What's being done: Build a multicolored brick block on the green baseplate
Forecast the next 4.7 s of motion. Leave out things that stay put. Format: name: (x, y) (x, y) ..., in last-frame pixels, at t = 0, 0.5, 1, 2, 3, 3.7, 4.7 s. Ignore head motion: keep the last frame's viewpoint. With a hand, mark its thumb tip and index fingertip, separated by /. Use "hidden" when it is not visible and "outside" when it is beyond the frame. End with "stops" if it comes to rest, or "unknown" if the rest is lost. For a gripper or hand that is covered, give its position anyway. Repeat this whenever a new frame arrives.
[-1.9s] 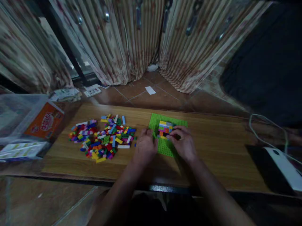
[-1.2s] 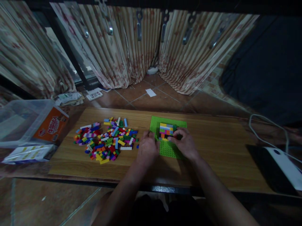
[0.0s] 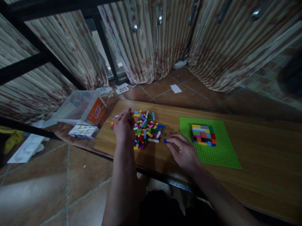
left hand: (132, 110)/(131, 110) (132, 114)/(131, 113) (138, 113)/(136, 112) (190, 137)/(188, 137) (193, 147)/(194, 140) (192, 148)/(193, 141) (221, 160)/(213, 162)
right hand: (169, 143)/(165, 143) (160, 139)/(155, 138) (178, 132)/(176, 133) (211, 140)/(208, 140) (206, 138)/(211, 135) (214, 134)/(212, 136) (176, 138)/(172, 130)

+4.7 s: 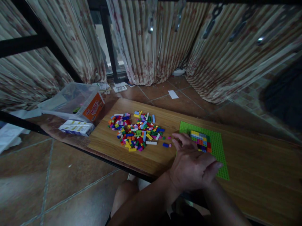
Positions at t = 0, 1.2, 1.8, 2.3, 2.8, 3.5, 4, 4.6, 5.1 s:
left hand: (220, 167)/(211, 168) (224, 172)/(217, 173) (228, 175)/(222, 179) (216, 168)/(215, 171) (215, 168)/(210, 169) (212, 168)/(207, 171) (201, 161)/(199, 166) (183, 151)/(186, 158) (174, 144)/(178, 149)
right hand: (175, 142)/(172, 134) (169, 144)/(168, 145) (172, 143)/(167, 141) (188, 143)/(186, 139) unknown

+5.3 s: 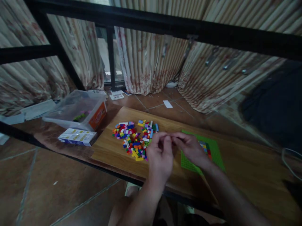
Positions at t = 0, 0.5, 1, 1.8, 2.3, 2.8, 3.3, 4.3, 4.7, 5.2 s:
small white brick: (171, 136) (190, 149) (205, 153) (207, 151) (205, 147) (211, 147) (205, 147) hidden hidden hidden
left hand: (170, 138)/(171, 138) (194, 149)/(190, 154) (206, 152)/(198, 156) (204, 151)/(197, 156) (203, 152)/(197, 156) (203, 151)/(196, 155) (203, 152)/(196, 155) (199, 152)/(196, 154) (196, 152)/(191, 153) (175, 152)/(175, 153)
right hand: (171, 139)/(166, 137) (192, 151)/(189, 150) (209, 153)/(204, 155) (209, 152)/(205, 155) (208, 151)/(203, 153) (211, 149)/(207, 148) (205, 148)/(207, 149) (197, 151)/(194, 150) (194, 150)/(191, 151) (180, 151)/(176, 151)

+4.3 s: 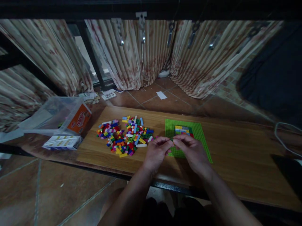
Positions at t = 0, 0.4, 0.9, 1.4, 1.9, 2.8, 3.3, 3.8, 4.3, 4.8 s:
left hand: (175, 141)/(174, 144) (172, 142)/(169, 144) (157, 145)/(158, 145) (151, 143)/(150, 144) (125, 129)/(128, 128) (134, 128)/(134, 127) (165, 143)/(165, 143) (166, 144)/(163, 142) (159, 142)/(158, 140) (166, 144)/(162, 142)
right hand: (174, 141)/(173, 141) (169, 141)/(169, 142) (162, 143)/(159, 143) (157, 145)/(154, 142) (159, 146)/(155, 145) (165, 146)/(161, 145) (164, 141)/(163, 141) (164, 140)/(162, 143) (162, 143)/(159, 141) (162, 141)/(161, 145)

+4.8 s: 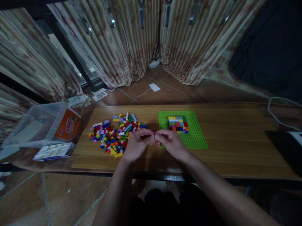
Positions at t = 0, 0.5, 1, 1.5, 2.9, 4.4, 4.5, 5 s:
left hand: (158, 138)/(155, 136) (149, 137)/(149, 136) (147, 135)/(149, 135) (160, 134)/(158, 135) (172, 137)/(173, 137) stops
right hand: (154, 135)/(154, 139) (154, 136)/(153, 138) (156, 137)/(151, 136) (157, 136)/(155, 135) (188, 128)/(186, 129) (186, 128)/(183, 129) stops

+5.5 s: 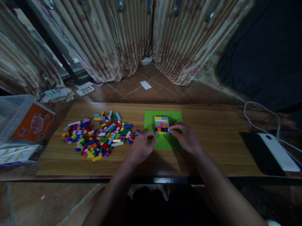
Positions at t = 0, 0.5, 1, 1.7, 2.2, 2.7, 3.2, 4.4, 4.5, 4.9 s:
left hand: (156, 139)/(157, 139) (155, 139)/(157, 139) (155, 139)/(157, 139) (154, 139)/(156, 139) (153, 139)/(153, 137) (135, 137)/(136, 136) (132, 138)/(132, 137) (127, 126)/(130, 127) (130, 126)/(132, 127) (146, 131)/(145, 122)
right hand: (170, 129)/(169, 129) (171, 130)/(169, 130) (169, 130)/(169, 130) (169, 129)/(170, 128) (163, 128)/(164, 119) (156, 133)/(158, 124) (161, 136)/(162, 126) (173, 120)/(170, 121) (174, 119)/(170, 121) (167, 126)/(164, 122)

